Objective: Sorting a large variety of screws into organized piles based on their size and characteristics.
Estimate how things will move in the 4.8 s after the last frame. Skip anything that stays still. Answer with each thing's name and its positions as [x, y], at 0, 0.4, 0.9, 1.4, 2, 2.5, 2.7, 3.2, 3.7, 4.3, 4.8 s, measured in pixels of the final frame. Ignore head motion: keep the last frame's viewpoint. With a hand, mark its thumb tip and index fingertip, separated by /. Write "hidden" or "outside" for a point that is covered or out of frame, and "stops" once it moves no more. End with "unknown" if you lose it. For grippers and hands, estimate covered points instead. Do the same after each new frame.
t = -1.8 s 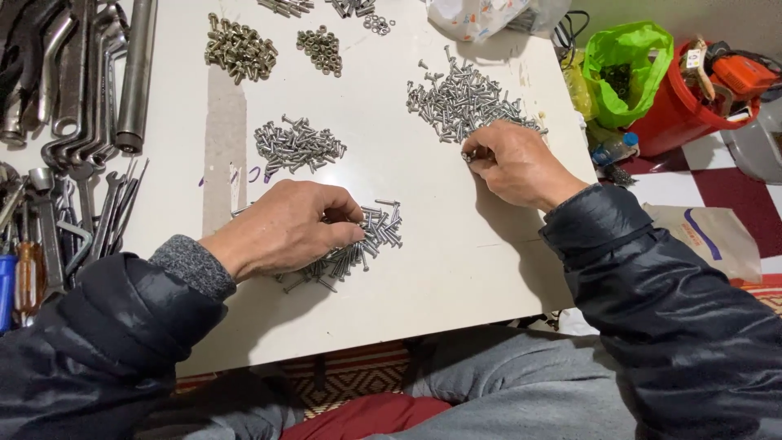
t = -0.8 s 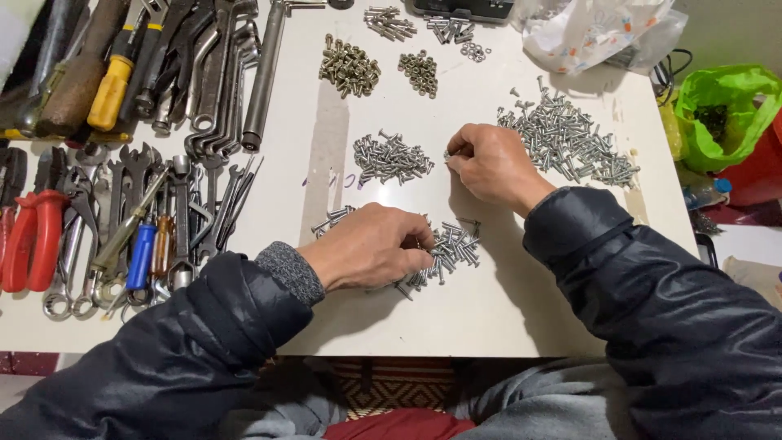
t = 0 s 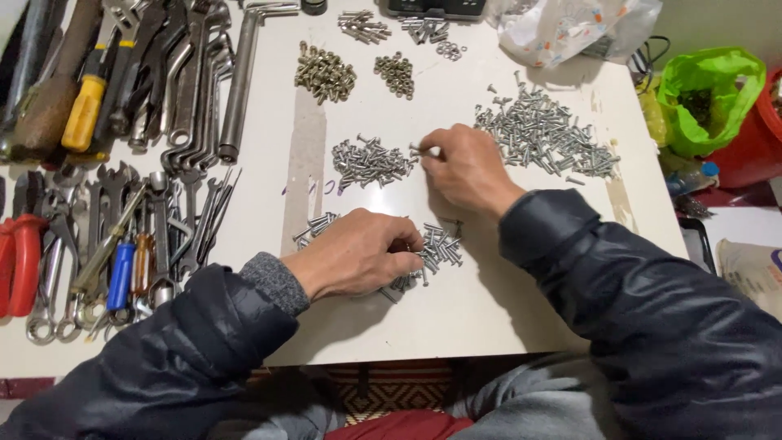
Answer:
short silver screw: hidden hidden hidden hidden [521, 172] [521, 172] [516, 180] [506, 189] [509, 148] [388, 150] hidden
left hand: [413, 259]/[413, 257] [418, 256]/[417, 255] [432, 259]/[431, 257] [425, 260]/[423, 259] [424, 259]/[424, 258] [423, 261]/[423, 259] [423, 259]/[423, 259] [420, 261]/[419, 259] [420, 264]/[417, 260] [414, 263]/[411, 265] [425, 260]/[425, 258]
right hand: [424, 163]/[417, 150] [455, 160]/[445, 151] [559, 170]/[553, 148] [550, 171]/[536, 155] [544, 175]/[525, 167] [538, 177]/[526, 168] [528, 183]/[519, 176] [509, 190]/[502, 188] [517, 149]/[513, 144] [400, 156]/[388, 147] [568, 167]/[565, 155]

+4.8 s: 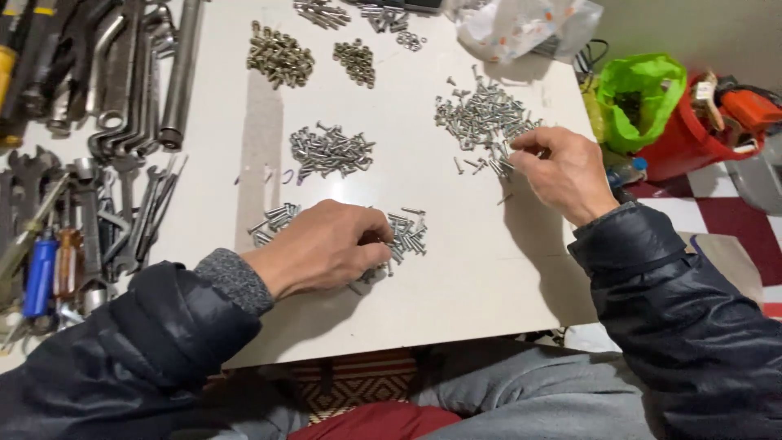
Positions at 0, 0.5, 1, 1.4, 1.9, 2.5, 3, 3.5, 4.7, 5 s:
short silver screw: hidden hidden [497, 169] [478, 163] [470, 164] [427, 154] [343, 144] hidden hidden hidden
right hand: [518, 156]/[515, 144] [509, 199]/[507, 193] [511, 177]/[501, 163] [488, 166]/[478, 155] [478, 166]/[474, 164] [431, 157]/[435, 156] [351, 143]/[349, 140] [500, 164]/[503, 142] [493, 183]/[491, 164] [487, 178]/[472, 154]

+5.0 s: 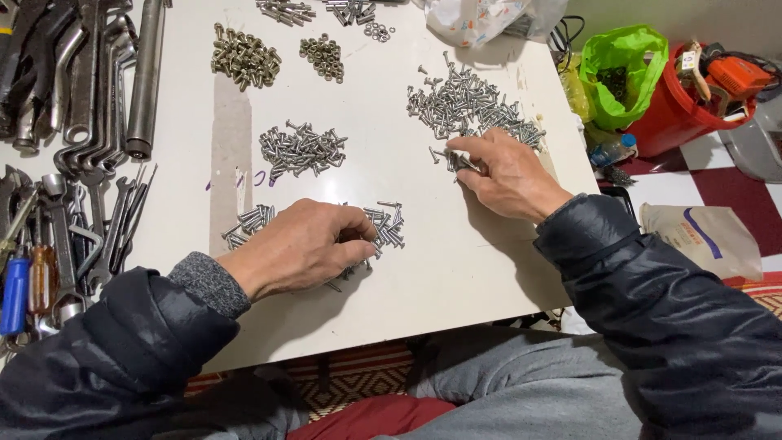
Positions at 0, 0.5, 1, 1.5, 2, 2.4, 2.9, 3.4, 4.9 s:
small bunch of long silver screws: [456, 160] [451, 160] [438, 168] [439, 171] [433, 174] [424, 177] [413, 159] [420, 163] [362, 205]
left hand: [365, 246]/[367, 247] [362, 247]/[364, 246] [360, 245]/[363, 246] [357, 244]/[360, 245] [355, 244]/[359, 245] [357, 245]/[360, 247] [353, 243]/[356, 245] [350, 239]/[354, 242] [303, 205]/[313, 204]
right hand: [466, 170]/[450, 147] [437, 167]/[445, 149] [439, 165]/[435, 160] [452, 187]/[445, 162] [446, 190]/[439, 172] [432, 190]/[428, 158] [398, 168]/[397, 135] [410, 168]/[410, 157] [377, 200]/[361, 187]

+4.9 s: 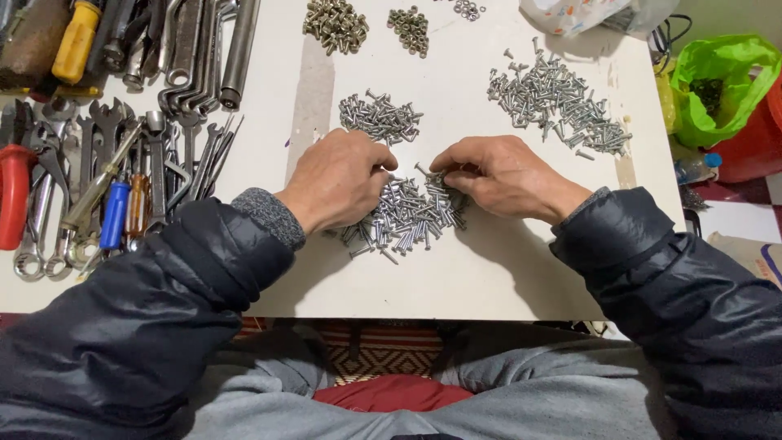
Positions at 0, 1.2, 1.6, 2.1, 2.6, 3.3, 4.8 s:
left hand: [380, 171]/[386, 172] [452, 191]/[453, 182] [456, 193]/[463, 180] [467, 202]/[467, 182] [467, 205]/[465, 190] [465, 207]/[464, 190] [539, 184]/[535, 185]
right hand: [455, 177]/[438, 162] [611, 158]/[618, 131] [614, 168]/[608, 135] [634, 198]/[658, 186] [600, 198]/[603, 189] [604, 181]/[604, 170] [596, 171]/[588, 158]

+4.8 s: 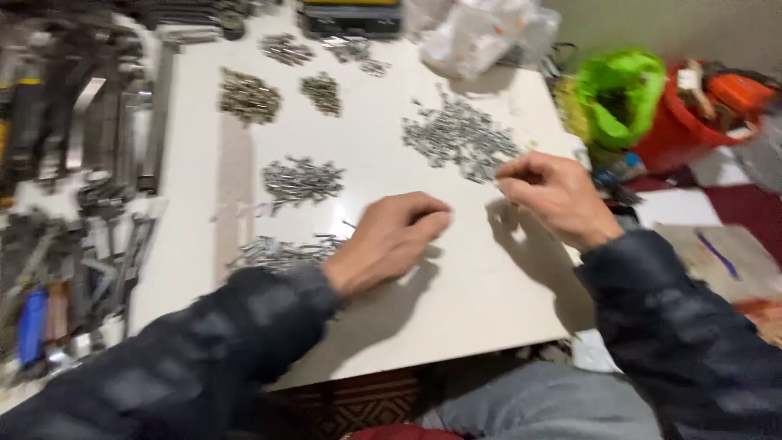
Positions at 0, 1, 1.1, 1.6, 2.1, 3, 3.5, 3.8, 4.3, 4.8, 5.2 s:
small metal nut: [448, 213] [321, 106] [309, 94] hidden hidden hidden hidden hidden hidden hidden hidden
left hand: [445, 218]/[449, 216] [319, 119]/[328, 107] [299, 105]/[305, 98] [301, 92]/[301, 93] [367, 173]/[362, 168] [402, 265]/[404, 261] [406, 264]/[406, 260] [425, 247]/[423, 242] [471, 209]/[478, 192] [464, 206]/[469, 208] [453, 209]/[457, 208]
right hand: [503, 191]/[496, 179] [450, 226]/[443, 201] [453, 226]/[446, 206] [456, 226]/[450, 211] [511, 217]/[532, 215] [499, 190]/[496, 169] [489, 199]/[484, 182] [497, 193]/[487, 189] [529, 206]/[525, 185] [527, 200]/[523, 196] [523, 190]/[515, 186]

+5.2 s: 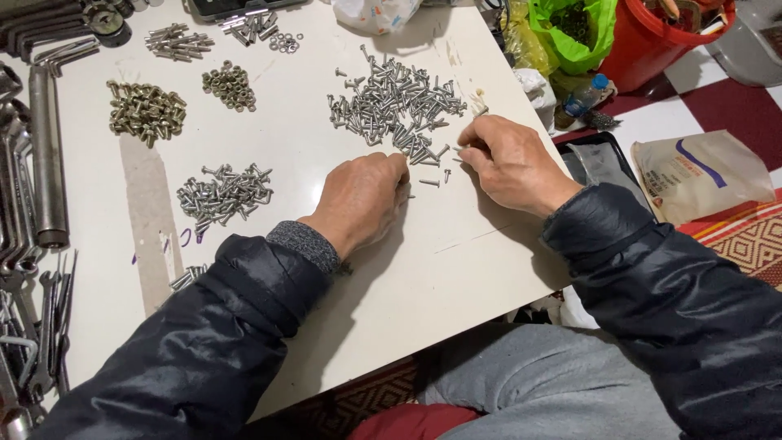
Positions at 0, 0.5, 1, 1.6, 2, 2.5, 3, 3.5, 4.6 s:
few long silver screws: [408, 188] [381, 201] [369, 204] [373, 204] [374, 197] [382, 200] [385, 204] [389, 201] hidden
left hand: [394, 188]/[400, 186] [370, 200]/[381, 193] [358, 209]/[369, 193] [361, 207]/[371, 188] [371, 209]/[365, 181] [377, 221]/[372, 189] [373, 219]/[374, 197] [375, 210]/[373, 168] [408, 220]/[402, 222]
right hand: [467, 150]/[460, 146] [430, 160]/[422, 157] [415, 174]/[406, 168] [420, 198]/[415, 192] [427, 196]/[426, 193] [433, 177]/[426, 171] [432, 175]/[417, 169] [429, 189]/[415, 173] [427, 184]/[431, 183]

